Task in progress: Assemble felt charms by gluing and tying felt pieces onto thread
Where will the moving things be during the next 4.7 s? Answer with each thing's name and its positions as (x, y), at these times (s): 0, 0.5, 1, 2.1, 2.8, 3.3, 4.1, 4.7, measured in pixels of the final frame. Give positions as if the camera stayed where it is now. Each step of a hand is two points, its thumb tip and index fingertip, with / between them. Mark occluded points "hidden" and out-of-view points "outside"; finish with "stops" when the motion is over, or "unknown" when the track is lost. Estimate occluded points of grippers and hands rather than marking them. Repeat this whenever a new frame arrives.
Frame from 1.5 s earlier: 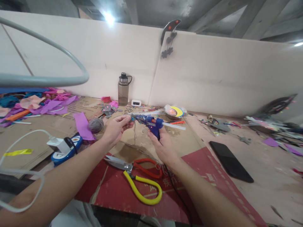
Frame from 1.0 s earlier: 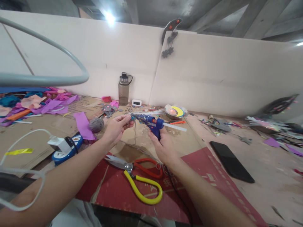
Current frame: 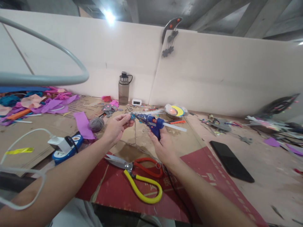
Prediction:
blue hot glue gun: (153, 122) (154, 122) (158, 126) (165, 133) stops
small blue felt charm with grey thread: (133, 117) (132, 117) (133, 117) (136, 121) (137, 123) (139, 124) (139, 125) (140, 126)
left hand: (131, 116)/(131, 117) (130, 115)/(129, 117) (132, 117)/(130, 118) (135, 121)/(134, 122) (137, 122)/(136, 121) (139, 124)/(138, 123) (140, 125)/(139, 124) (142, 127)/(140, 127)
right hand: (150, 131)/(150, 120) (152, 130)/(149, 129) (157, 130)/(160, 136) (147, 129)/(154, 119) (141, 122)/(141, 124) (143, 120)/(143, 128) (143, 123)/(144, 126) (142, 123)/(144, 127)

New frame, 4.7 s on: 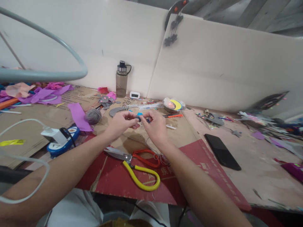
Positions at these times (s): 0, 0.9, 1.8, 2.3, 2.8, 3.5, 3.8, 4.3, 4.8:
blue hot glue gun: (164, 125) (164, 125) (164, 125) (164, 125) (164, 125) (164, 125) (164, 125) (155, 126) (158, 112)
small blue felt charm with grey thread: (139, 119) (139, 121) (137, 123) (137, 121) (139, 119) (133, 112) (117, 100) (121, 101) (125, 108)
left hand: (142, 120)/(139, 119) (140, 120)/(139, 123) (137, 123)/(136, 124) (136, 121)/(135, 120) (139, 119)/(139, 119) (134, 112)/(132, 113) (116, 99)/(115, 101) (122, 101)/(120, 102) (126, 107)/(124, 109)
right hand: (141, 116)/(143, 119) (142, 119)/(142, 120) (140, 122)/(139, 119) (141, 120)/(141, 122) (142, 118)/(142, 122) (138, 120)/(138, 125) (129, 132)/(127, 138) (157, 123)/(160, 128) (154, 120)/(154, 116)

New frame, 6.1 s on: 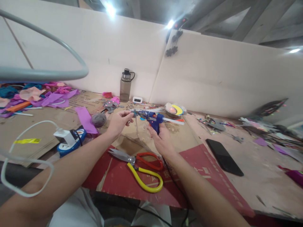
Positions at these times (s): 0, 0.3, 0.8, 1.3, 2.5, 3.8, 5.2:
blue hot glue gun: (153, 119) (153, 119) (153, 119) (162, 119) (164, 131) stops
small blue felt charm with grey thread: (134, 113) (134, 113) (134, 114) (133, 113) (139, 118) (138, 119) (140, 125)
left hand: (135, 113)/(134, 115) (135, 114)/(134, 115) (135, 113)/(134, 116) (133, 112)/(132, 114) (138, 117)/(137, 116) (139, 118)/(137, 118) (141, 125)/(140, 126)
right hand: (149, 126)/(149, 123) (150, 126)/(149, 124) (149, 126)/(149, 123) (157, 122)/(155, 123) (143, 117)/(142, 119) (141, 117)/(141, 124) (142, 123)/(141, 125)

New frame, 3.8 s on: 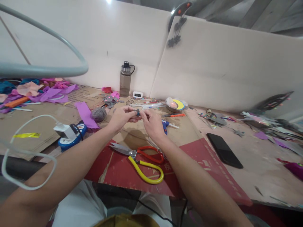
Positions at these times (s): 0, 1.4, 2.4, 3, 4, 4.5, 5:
blue hot glue gun: (164, 125) (164, 125) (164, 125) (164, 125) (164, 125) (164, 113) (157, 113)
small blue felt charm with grey thread: (138, 113) (140, 119) (138, 113) (121, 99) (120, 100) (131, 105) (133, 108)
left hand: (139, 112)/(137, 112) (141, 119)/(140, 121) (138, 113)/(137, 113) (122, 99)/(119, 100) (120, 99)/(117, 101) (131, 105)/(128, 107) (135, 107)/(132, 109)
right hand: (141, 111)/(141, 118) (142, 117)/(142, 119) (140, 115)/(139, 121) (134, 122)/(132, 127) (170, 121)/(171, 128) (161, 120)/(159, 118) (153, 120)/(152, 114)

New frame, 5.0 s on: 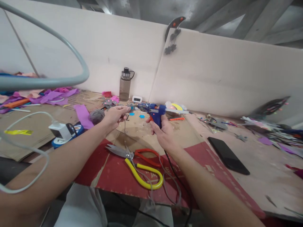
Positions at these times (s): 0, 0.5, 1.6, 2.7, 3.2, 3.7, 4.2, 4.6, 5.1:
blue hot glue gun: (155, 112) (153, 113) (153, 114) (167, 128) stops
small blue felt charm with grey thread: (131, 109) (134, 109) (133, 110) (136, 110) (136, 109) (136, 111) (136, 111) (140, 112) (139, 118)
left hand: (133, 108)/(130, 110) (135, 110)/(132, 112) (134, 110)/(132, 112) (133, 110)/(134, 109) (135, 109)/(135, 109) (136, 110)/(136, 112) (135, 111)/(137, 113) (139, 113)/(140, 115) (139, 119)/(140, 119)
right hand: (151, 120)/(150, 114) (150, 122)/(149, 116) (151, 123)/(150, 114) (141, 113)/(148, 110) (139, 111)/(139, 113) (140, 110)/(136, 116) (138, 110)/(137, 117) (142, 109)/(141, 113) (140, 114)/(140, 117)

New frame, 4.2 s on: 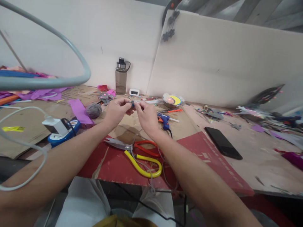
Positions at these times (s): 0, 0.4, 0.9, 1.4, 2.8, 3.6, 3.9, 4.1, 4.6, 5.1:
blue hot glue gun: (164, 119) (164, 119) (164, 119) (164, 119) (166, 108) (140, 101) (140, 101) (140, 101) (140, 102) (155, 105)
small blue felt charm with grey thread: (133, 104) (137, 104) (136, 111) (134, 107) (122, 96) stops
left hand: (132, 104)/(134, 106) (136, 105)/(138, 107) (137, 111)/(137, 111) (132, 108)/(132, 108) (123, 95)/(120, 98) (124, 97)/(122, 100) (125, 98)/(122, 100) (125, 97)/(122, 100) (125, 98)/(122, 101) (123, 96)/(120, 99)
right hand: (135, 102)/(134, 110) (139, 101)/(138, 105) (137, 107)/(138, 110) (137, 108)/(138, 110) (161, 114)/(160, 114) (139, 111)/(139, 106) (138, 111)/(138, 105) (138, 111)/(139, 105) (138, 111)/(138, 106) (153, 110)/(152, 112)

